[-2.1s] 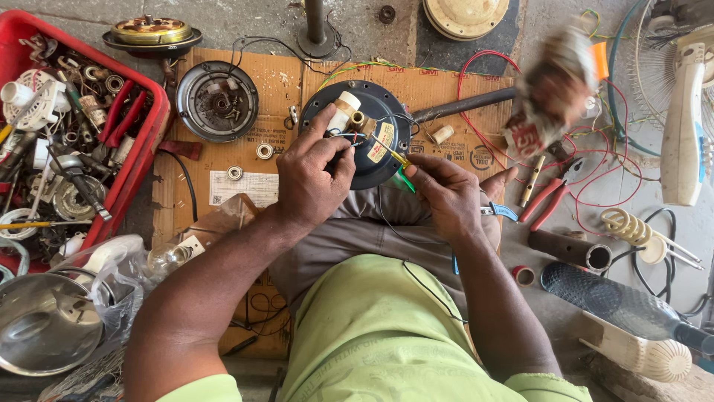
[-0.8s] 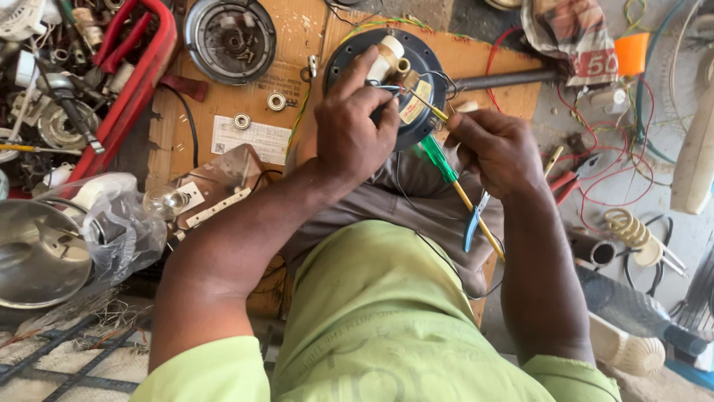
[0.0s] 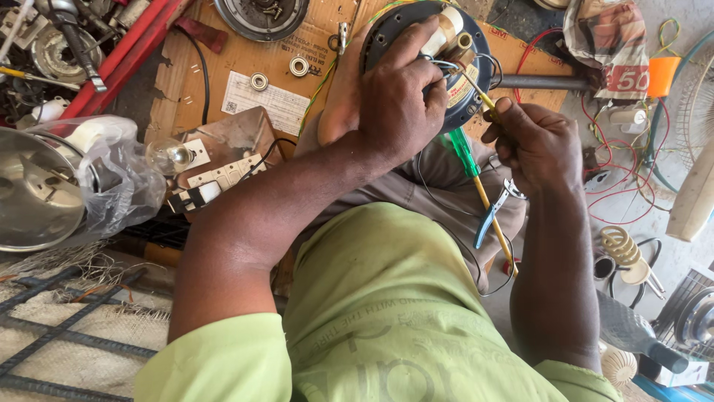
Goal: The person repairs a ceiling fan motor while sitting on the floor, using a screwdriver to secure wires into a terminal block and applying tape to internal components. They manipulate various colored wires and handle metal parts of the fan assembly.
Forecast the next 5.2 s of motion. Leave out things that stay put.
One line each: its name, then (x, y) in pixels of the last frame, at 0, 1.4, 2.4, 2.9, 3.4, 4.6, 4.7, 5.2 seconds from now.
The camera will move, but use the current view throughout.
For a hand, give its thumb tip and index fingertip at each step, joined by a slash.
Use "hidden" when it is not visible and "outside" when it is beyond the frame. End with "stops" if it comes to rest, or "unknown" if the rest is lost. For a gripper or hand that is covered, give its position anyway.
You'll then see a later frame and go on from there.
dark blue ceiling fan motor: (430, 67) (415, 205) (411, 201) (410, 204) (421, 202) (416, 204) stops
small yellow screwdriver: (486, 100) (468, 185) (461, 185) (462, 190) (467, 200) (458, 193) (458, 191) (455, 186)
left hand: (437, 81)/(432, 84) (370, 180)/(370, 207) (379, 182)/(369, 213) (382, 184)/(357, 199) (436, 164)/(443, 153) (430, 151)/(436, 140) (432, 152)/(438, 131) (438, 157)/(440, 147)
right hand: (506, 101)/(493, 119) (460, 197)/(459, 205) (448, 188)/(442, 192) (447, 189)/(443, 202) (473, 216)/(475, 200) (474, 196)/(462, 193) (472, 196)/(462, 192) (462, 195)/(455, 185)

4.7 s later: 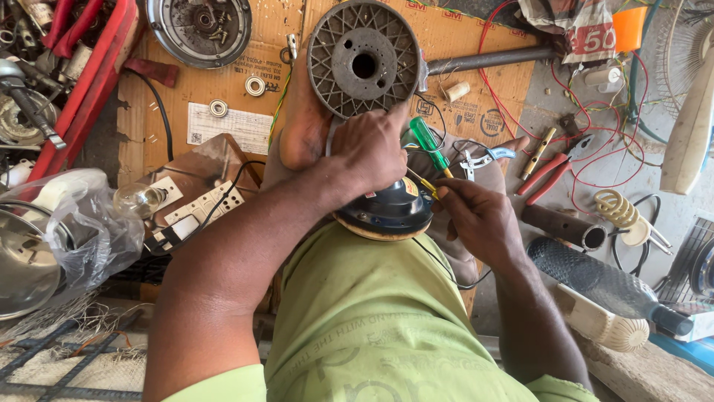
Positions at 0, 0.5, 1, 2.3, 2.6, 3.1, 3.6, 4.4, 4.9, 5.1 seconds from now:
small yellow screwdriver: (428, 186) (422, 183) (436, 195) (418, 174) (417, 175) (424, 184) (416, 171) (437, 195) stops
left hand: (396, 147)/(401, 123) (404, 152)/(405, 140) (403, 150)/(400, 142) (402, 152)/(399, 140) (402, 152)/(399, 140) (404, 150)/(404, 139) (404, 152)/(403, 141) (395, 157)/(407, 146) (393, 174)/(402, 160) (392, 177)/(398, 164)
right hand: (443, 191)/(434, 185) (431, 193)/(424, 182) (434, 203)/(428, 180) (428, 191)/(421, 180) (422, 189)/(419, 186) (429, 196)/(419, 180) (426, 188)/(417, 178) (453, 207)/(447, 192) stops

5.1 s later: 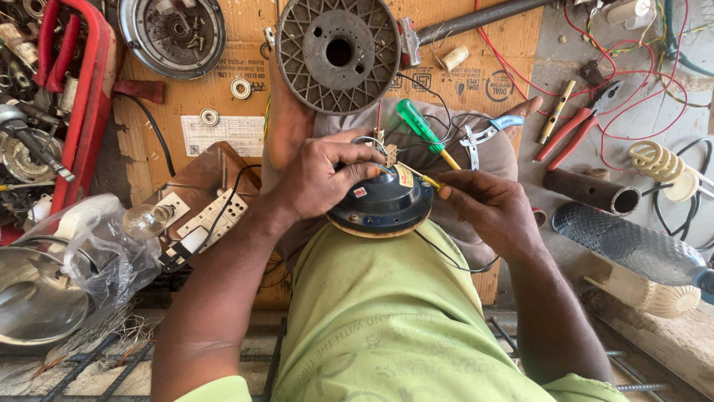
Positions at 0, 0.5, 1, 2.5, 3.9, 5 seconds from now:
small yellow screwdriver: (430, 181) (448, 140) (398, 107) (439, 134) (431, 182) (429, 160)
left hand: (376, 174)/(382, 159) (368, 192)/(371, 166) (363, 151)/(357, 141) (371, 162)/(368, 157) (359, 171)/(356, 175) (372, 175)/(363, 174)
right hand: (447, 193)/(442, 179) (429, 160)/(434, 142) (375, 126)/(375, 130) (411, 145)/(404, 143) (432, 192)/(430, 172) (435, 168)/(436, 158)

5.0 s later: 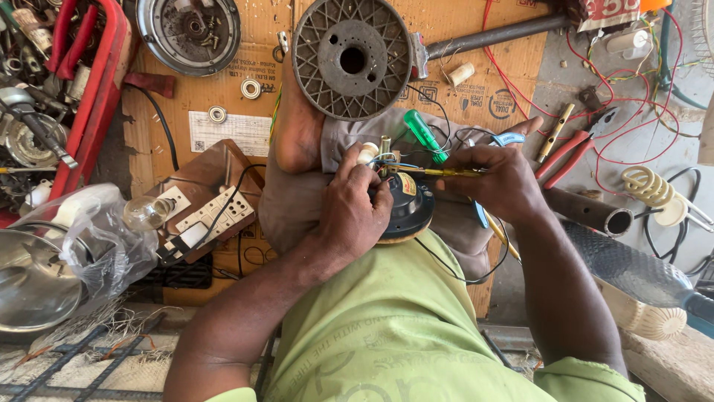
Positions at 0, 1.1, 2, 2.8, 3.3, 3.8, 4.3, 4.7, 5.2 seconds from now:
small yellow screwdriver: (437, 172) (428, 176) (429, 180) (429, 182) (428, 180) (437, 180) (422, 182) (424, 178) (423, 185)
right hand: (443, 180)/(444, 171) (447, 181)/(445, 177) (446, 184)/(450, 202) (444, 184)/(450, 205) (443, 184)/(448, 201) (440, 190)/(445, 170) (436, 189)/(437, 191) stops

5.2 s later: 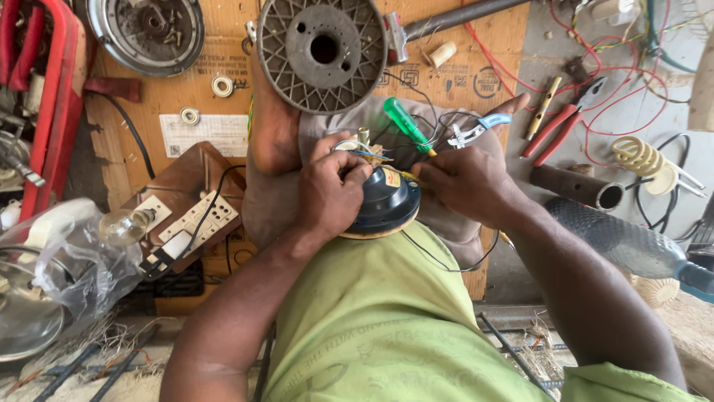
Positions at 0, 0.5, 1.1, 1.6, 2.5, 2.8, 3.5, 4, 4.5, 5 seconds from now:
dark blue ceiling fan motor: (380, 201) (383, 200) (379, 198) (378, 201) (376, 200) (377, 201) (376, 201) (370, 191) (391, 180) (302, 44)
small yellow screwdriver: (407, 175) (419, 176) (407, 171) (412, 174) (409, 171) (405, 167) (437, 185) (433, 166) (475, 150) (394, 116)
left hand: (367, 167)/(363, 166) (368, 169)/(364, 166) (369, 169)/(365, 168) (368, 168)/(364, 165) (365, 166)/(362, 166) (366, 167)/(362, 168) (364, 169)/(358, 168) (322, 179)/(315, 194) (331, 181)/(318, 208) (262, 27)/(253, 28)
right hand: (415, 176)/(425, 178) (411, 188)/(415, 166) (419, 182)/(419, 169) (413, 189)/(411, 165) (415, 182)/(413, 165) (418, 178)/(417, 164) (421, 197)/(434, 198) (420, 170)/(420, 197) (464, 199)/(456, 172) (377, 57)/(376, 60)

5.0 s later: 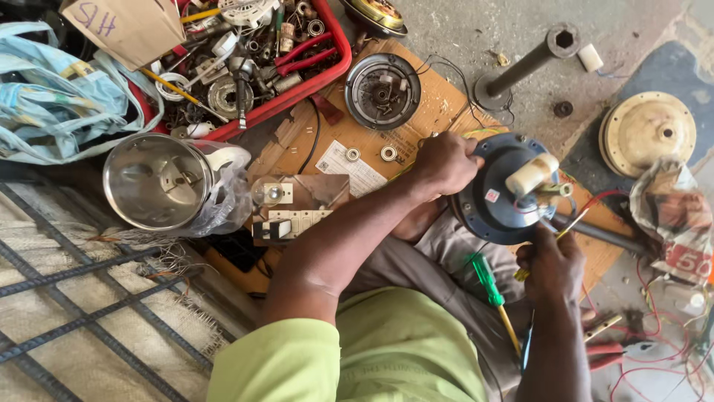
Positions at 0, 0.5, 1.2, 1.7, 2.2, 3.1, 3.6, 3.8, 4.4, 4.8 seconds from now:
dark blue ceiling fan motor: (505, 188) (543, 211) stops
small yellow screwdriver: (527, 268) (557, 317) hidden hidden hidden hidden hidden hidden hidden hidden
red tape roll: outside outside outside outside (616, 397) (588, 358) (579, 349) (589, 353) (576, 350) (574, 351)
left hand: (482, 162)/(471, 157) (401, 132)/(403, 128) (327, 176)/(339, 176) (331, 192)/(333, 188) (419, 220)/(417, 197) (568, 364)/(597, 339) (559, 363)/(593, 332) (572, 372)/(606, 347) (578, 346)/(578, 337) (574, 344)/(568, 332)
right hand: (542, 225)/(537, 225) (564, 295)/(565, 283) (526, 398)/(526, 391) (494, 389)/(491, 386) outside (563, 393)/(571, 386) (568, 371)/(559, 336) (562, 364)/(555, 334) (547, 358)/(547, 335) (547, 362)/(551, 337)

